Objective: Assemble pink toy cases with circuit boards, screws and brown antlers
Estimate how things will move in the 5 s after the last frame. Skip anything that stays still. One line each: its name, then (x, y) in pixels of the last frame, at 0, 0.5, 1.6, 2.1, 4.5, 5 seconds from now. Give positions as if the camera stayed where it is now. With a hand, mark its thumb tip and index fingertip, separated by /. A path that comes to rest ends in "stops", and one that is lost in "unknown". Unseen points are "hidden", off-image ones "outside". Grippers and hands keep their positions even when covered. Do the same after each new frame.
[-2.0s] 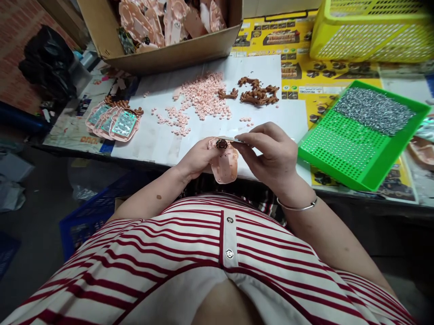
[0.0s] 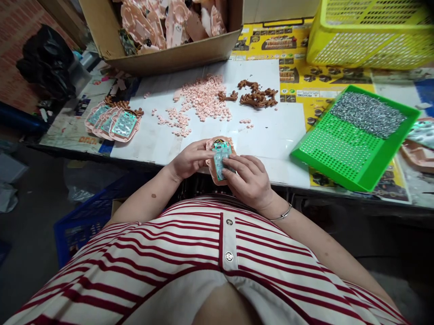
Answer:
pink toy case: (220, 161) (217, 163) (228, 157) (229, 156) (278, 162) (278, 162)
green circuit board with speaker: (222, 161) (218, 166) (230, 158) (230, 156) (278, 162) (278, 162)
left hand: (220, 156)/(228, 144) (226, 157)/(227, 150) (238, 162)/(241, 138) (241, 158)/(241, 139) (290, 167)/(295, 154) (289, 167)/(294, 155)
right hand: (223, 175)/(221, 174) (211, 179)/(219, 145) (221, 173)/(232, 142) (234, 165)/(229, 143) (387, 123)/(384, 115) (390, 117)/(403, 109)

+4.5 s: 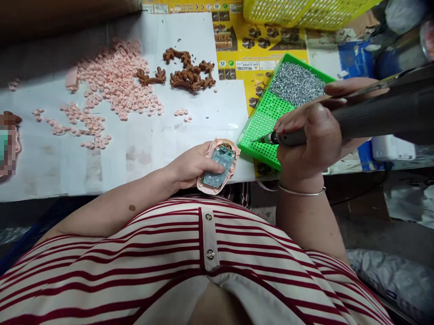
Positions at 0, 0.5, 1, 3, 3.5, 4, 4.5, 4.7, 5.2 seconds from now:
electric screwdriver: (359, 117) (356, 120) (353, 157) hidden (377, 107) (393, 187) (374, 222) (360, 219) (356, 223)
right hand: (309, 119)/(308, 102) (310, 116)/(322, 100) (356, 150)/(302, 162) unknown

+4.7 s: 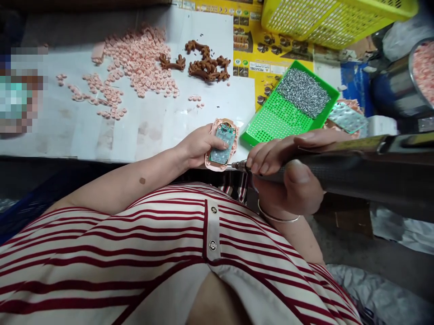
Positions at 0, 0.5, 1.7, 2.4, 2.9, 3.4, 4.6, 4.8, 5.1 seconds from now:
pink toy case: (221, 145) (222, 146) (150, 122) (142, 114) (141, 114) (142, 119) (155, 134) stops
green circuit board with speaker: (221, 145) (222, 146) (150, 121) (143, 116) (141, 114) (143, 119) (156, 134) stops
electric screwdriver: (346, 172) (343, 179) (357, 164) stops
brown antler piece: (172, 63) (172, 63) (172, 63) (180, 75) (174, 115) (182, 100) (174, 101) (171, 107) (170, 109)
left hand: (230, 150)/(234, 138) (228, 151)/(234, 137) (160, 122)/(168, 108) (150, 114)/(159, 101) (151, 113)/(160, 100) (153, 120)/(163, 106) (164, 138)/(175, 123) (168, 143)/(177, 128) (166, 141)/(175, 129)
right hand: (287, 168)/(296, 157) (270, 171)/(279, 160) unknown

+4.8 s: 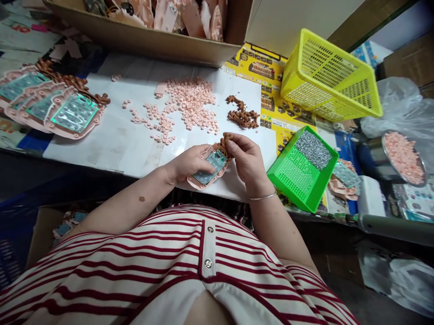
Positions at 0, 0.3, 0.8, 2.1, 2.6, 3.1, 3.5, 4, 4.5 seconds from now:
pink toy case: (209, 167) (207, 167) (209, 167) (191, 150) (153, 136) (84, 121) (87, 121) stops
green circuit board with speaker: (210, 166) (209, 167) (210, 166) (191, 150) (153, 135) (89, 118) stops
brown antler piece: (224, 144) (222, 145) (222, 145) (199, 125) (166, 108) (98, 102) (103, 99) stops
left hand: (218, 173)/(224, 161) (218, 172)/(223, 162) (218, 172)/(222, 161) (199, 150)/(199, 139) (163, 137)/(158, 119) (92, 124)/(76, 105) (109, 43)/(110, 29) (128, 9)/(125, 7) outside
right hand: (229, 142)/(226, 136) (226, 142)/(224, 137) (223, 143)/(221, 138) (244, 122)/(244, 118) (221, 139)/(220, 136) (220, 142)/(216, 140) (219, 140)/(215, 138) (228, 132)/(222, 131) (229, 133)/(223, 131)

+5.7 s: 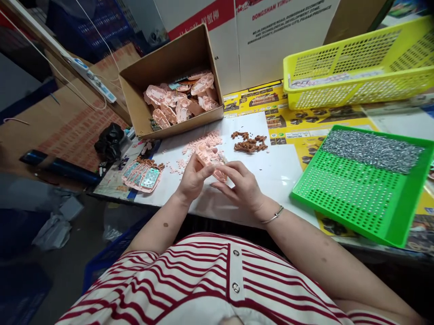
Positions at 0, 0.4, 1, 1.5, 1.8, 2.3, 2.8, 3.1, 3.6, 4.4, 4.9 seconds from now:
pink toy case: (212, 162) (195, 156) (187, 151) (200, 158) (197, 165) (201, 189) (203, 192) (205, 193) (209, 195) (217, 200) (211, 205)
green circuit board with speaker: hidden (220, 171) (216, 154) (224, 161) (219, 168) (220, 189) (221, 200) (219, 200) (221, 198) (233, 215) (228, 220)
left hand: (213, 165)/(212, 151) (189, 150)/(202, 143) (176, 140)/(186, 140) (196, 155)/(200, 145) (199, 168)/(203, 154) (198, 194)/(214, 183) (198, 185)/(217, 187) (198, 182)/(220, 185) (203, 186)/(222, 180) (215, 188)/(228, 184) (218, 178)/(225, 187)
right hand: (215, 182)/(212, 166) (226, 179)/(218, 167) (212, 177)/(210, 162) (221, 161)/(223, 167) (226, 166)/(232, 173) (220, 185)/(228, 186) (220, 185)/(215, 180) (221, 185)/(216, 179) (221, 188)/(214, 183) (223, 186)/(221, 174) (219, 189)/(219, 184)

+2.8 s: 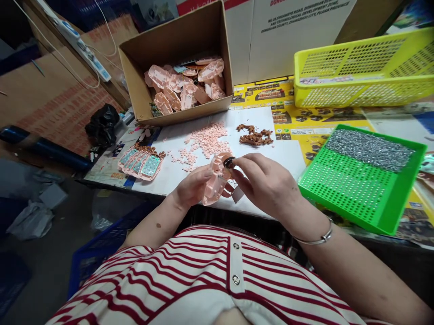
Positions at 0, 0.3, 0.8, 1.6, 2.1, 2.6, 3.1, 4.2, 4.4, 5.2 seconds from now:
pink toy case: (216, 180) (217, 180) (221, 183) (228, 188) (221, 193) (220, 195) (212, 177) (220, 196) (219, 194) (223, 195)
green circuit board with speaker: (235, 188) (233, 187) (237, 185) (243, 203) (237, 208) (233, 209) (242, 190) (242, 171) (247, 174) (242, 173)
left hand: (214, 171)/(229, 175) (213, 169)/(231, 174) (218, 173)/(234, 169) (229, 175)/(239, 173) (231, 166)/(235, 176) (234, 172)/(234, 178) (217, 159)/(218, 162) (232, 184)/(232, 182) (230, 182)/(231, 182) (234, 184)/(234, 181)
right hand: (234, 173)/(229, 168) (235, 173)/(231, 166) (236, 176)/(232, 169) (234, 175)/(233, 163) (229, 178)/(229, 173) (229, 181)/(227, 169) (247, 195)/(239, 179) (244, 168)/(248, 157) (243, 183)/(248, 168) (242, 175)/(238, 172)

